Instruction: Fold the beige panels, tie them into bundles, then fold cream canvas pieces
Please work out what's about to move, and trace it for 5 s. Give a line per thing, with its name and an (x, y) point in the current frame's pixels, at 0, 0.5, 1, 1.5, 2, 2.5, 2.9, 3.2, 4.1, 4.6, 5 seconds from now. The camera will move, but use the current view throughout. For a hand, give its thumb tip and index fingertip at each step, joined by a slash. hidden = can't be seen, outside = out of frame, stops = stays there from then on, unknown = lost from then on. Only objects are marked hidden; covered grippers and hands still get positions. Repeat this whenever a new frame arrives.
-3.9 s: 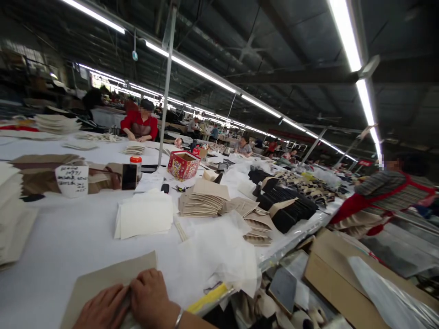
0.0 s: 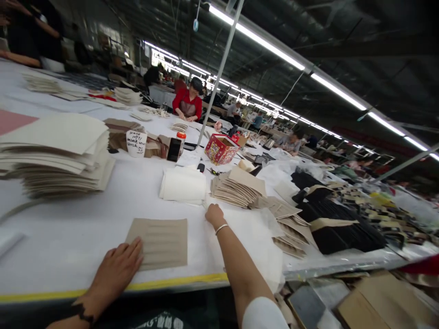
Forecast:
beige ribbed panel: (158, 243) (159, 245) (156, 245) (159, 243) (157, 245) (159, 247) (152, 247) (144, 241) stops
flat cream creasing stick: (208, 202) (213, 207) (186, 221) (189, 231) (170, 234) (145, 255) (193, 239) (199, 242) (163, 225) (159, 231) (153, 249)
left hand: (135, 257)/(144, 246) (136, 257)/(142, 242) (141, 261)/(145, 244) (142, 262)/(146, 243) (131, 256)/(137, 241) (128, 258)/(137, 242) (179, 265)/(187, 250) (140, 267)/(151, 264) (143, 269)/(147, 241) (145, 270)/(145, 240) unknown
right hand: (210, 214)/(210, 210) (212, 208)/(213, 208) (189, 215)/(188, 217) (188, 233)/(186, 236) (170, 234)/(168, 234) (144, 255)/(141, 261) (192, 236)/(191, 236) (194, 238)/(192, 242) (160, 228)/(158, 234) (158, 232)/(158, 240) (154, 251)/(152, 262)

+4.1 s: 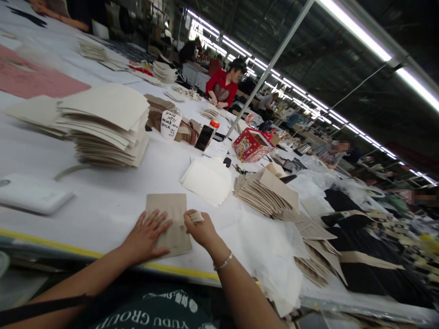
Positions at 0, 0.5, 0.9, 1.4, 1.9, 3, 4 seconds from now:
flat cream creasing stick: (194, 218) (190, 222) (186, 240) (184, 241) (178, 235) (171, 214) (164, 226)
right hand: (187, 216)/(184, 221) (185, 220)/(183, 226) (180, 238)/(177, 248) (177, 236)/(175, 245) (173, 230)/(171, 236) (166, 210)/(163, 216) (159, 222)/(156, 229)

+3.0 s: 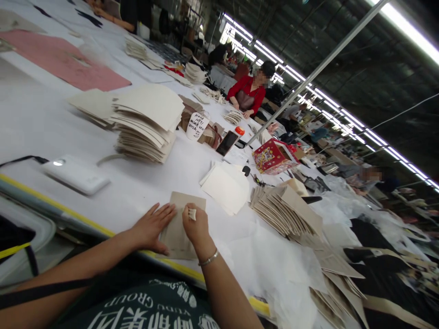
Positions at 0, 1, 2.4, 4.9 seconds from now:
beige ribbed panel: (182, 225) (182, 225) (187, 223) (303, 200)
flat cream creasing stick: (192, 214) (186, 225) (224, 227) (242, 213)
left hand: (165, 253)/(176, 213) (158, 251)/(174, 210) (180, 254)/(187, 230) unknown
right hand: (188, 210)/(183, 215) (181, 220)/(177, 226) (222, 224)/(218, 223) (344, 236)/(333, 235)

